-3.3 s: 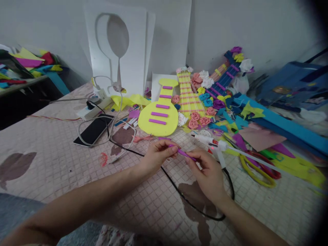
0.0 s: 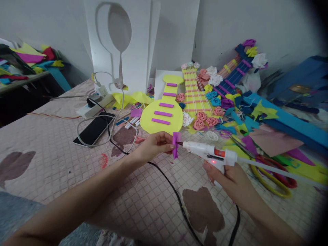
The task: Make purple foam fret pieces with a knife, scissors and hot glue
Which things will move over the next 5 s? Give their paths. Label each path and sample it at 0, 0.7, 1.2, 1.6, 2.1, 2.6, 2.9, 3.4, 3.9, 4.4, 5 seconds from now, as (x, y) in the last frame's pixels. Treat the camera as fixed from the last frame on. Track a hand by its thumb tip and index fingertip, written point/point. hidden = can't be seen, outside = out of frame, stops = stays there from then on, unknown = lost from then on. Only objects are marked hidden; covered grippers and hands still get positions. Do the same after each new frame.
purple foam strip: (175, 146) (175, 144) (174, 144) (172, 139) (177, 146) (176, 146) (177, 148) (178, 149) (180, 151) (179, 149) (178, 147)
white hot glue gun: (211, 154) (212, 156) (212, 157) (231, 152) (274, 145) (270, 141) (239, 153) (226, 148) (229, 150) stops
left hand: (177, 148)/(174, 144) (176, 147)/(172, 143) (176, 147)/(172, 143) (173, 141)/(170, 139) (177, 148)/(174, 146) (178, 148)/(175, 146) (179, 150)/(176, 147) (178, 149)/(175, 149) (179, 152)/(178, 150) (180, 152)/(179, 148) (179, 149)/(177, 145)
right hand: (205, 164)/(215, 181) (206, 168)/(215, 184) (206, 169)/(216, 185) (227, 164)/(231, 174) (254, 154)/(246, 157) (255, 149)/(250, 157) (233, 161)/(236, 166) (227, 159)/(226, 155) (242, 183)/(238, 183) (185, 168)/(180, 145) (178, 174)/(181, 147)

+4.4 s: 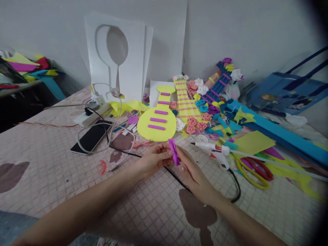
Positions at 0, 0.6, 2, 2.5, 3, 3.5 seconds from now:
purple foam strip: (174, 152) (173, 150) (182, 164) (180, 160) stops
left hand: (175, 153)/(174, 151) (174, 151)/(172, 148) (184, 165)/(185, 161) (180, 160)/(180, 157) (179, 158)/(177, 156) (180, 162)/(180, 160)
right hand: (180, 168)/(175, 148) (174, 174)/(176, 149) (186, 156)/(184, 147) (190, 160)/(188, 147) (183, 169)/(180, 166) (180, 167)/(180, 153)

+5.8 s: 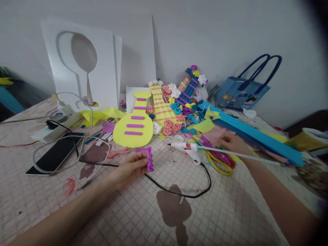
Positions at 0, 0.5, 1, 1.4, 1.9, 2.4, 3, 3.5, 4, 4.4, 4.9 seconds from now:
purple foam strip: (150, 159) (149, 159) (150, 164) (145, 172) (143, 176) (138, 175) (135, 176) (135, 177) (135, 178) (135, 180) (134, 171)
scissors with yellow and red handles: (217, 158) (228, 175) (242, 197) (190, 190) (183, 187) (184, 186) (179, 186) (178, 186) (177, 185) (179, 183) (182, 179)
left hand: (150, 161)/(149, 159) (150, 161)/(150, 157) (148, 166)/(150, 163) (143, 173)/(146, 171) (144, 172)/(148, 172) (144, 169)/(143, 172) (142, 168)/(140, 169) (143, 170)/(140, 169) (144, 171)/(139, 170) (145, 170)/(141, 171) (138, 163)/(138, 162)

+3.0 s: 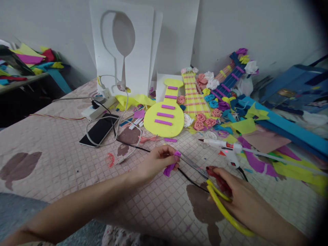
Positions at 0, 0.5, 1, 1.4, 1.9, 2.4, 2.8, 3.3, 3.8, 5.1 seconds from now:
purple foam strip: (172, 164) (173, 165) (173, 166) (172, 168) (172, 159) (182, 158) (188, 162) (171, 151) stops
scissors with yellow and red handles: (215, 184) (213, 184) (214, 184) (215, 182) (221, 178) (204, 150) (198, 153) (209, 166) (204, 168) (204, 169)
left hand: (182, 158)/(176, 158) (184, 160)/(176, 158) (184, 161)/(176, 159) (185, 161)/(177, 160) (178, 152)/(174, 151) (182, 161)/(175, 156) (190, 165)/(186, 165) (178, 146)/(174, 149) (178, 145)/(175, 147) (179, 147)/(173, 149)
right hand: (209, 192)/(208, 172) (209, 190)/(206, 174) (208, 193)/(207, 182) (209, 192)/(212, 186) (217, 191)/(214, 177) (192, 159)/(197, 158) (186, 162)/(195, 159) (200, 175)/(204, 162) (198, 176)/(201, 163) (197, 179)/(204, 175)

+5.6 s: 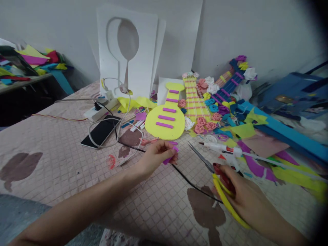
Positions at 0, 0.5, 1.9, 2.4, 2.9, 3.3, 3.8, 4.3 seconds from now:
purple foam strip: (171, 154) (177, 156) (191, 158) (193, 161) (192, 161) (192, 162) (192, 161) (191, 165)
scissors with yellow and red handles: (219, 177) (284, 198) (256, 163) stops
left hand: (179, 150)/(174, 153) (185, 152)/(180, 155) (198, 156)/(188, 155) (200, 162)/(192, 157) (198, 160)/(191, 157) (197, 161)/(192, 159) (195, 162)/(191, 160) (200, 162)/(193, 163)
right hand: (211, 186)/(215, 173) (278, 201)/(281, 195) (199, 160)/(198, 157) (200, 160)/(199, 161) (198, 160)/(198, 161) (197, 161)/(198, 161) (196, 160)/(194, 161) (197, 158)/(196, 161)

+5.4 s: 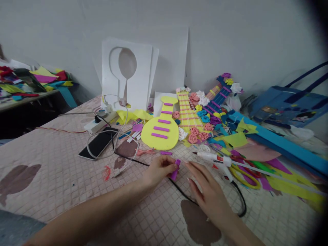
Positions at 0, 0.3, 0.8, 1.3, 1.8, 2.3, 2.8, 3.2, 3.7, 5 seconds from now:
purple foam strip: (175, 169) (176, 166) (177, 166) (179, 163) (178, 165) (178, 165) (178, 166) (179, 166) (180, 168) (178, 177)
white hot glue gun: (216, 161) (216, 161) (217, 157) (232, 176) (225, 182) (221, 182) (222, 182) (231, 159) (220, 159) (214, 161)
left hand: (181, 165)/(176, 166) (182, 163)/(176, 164) (184, 165)/(178, 165) (180, 164)/(180, 163) (184, 163)/(179, 164) (185, 164)/(179, 165) (185, 164)/(179, 165) (186, 164)/(180, 166) (187, 166)/(180, 168) (186, 172)/(181, 173)
right hand: (192, 181)/(185, 166) (227, 184)/(231, 183) (217, 170)/(217, 167) (224, 192)/(218, 184) (219, 195)/(216, 188) (217, 195)/(219, 202) (217, 195)/(219, 201) (229, 169)/(232, 178) (222, 171)/(228, 175) (197, 180)/(180, 165)

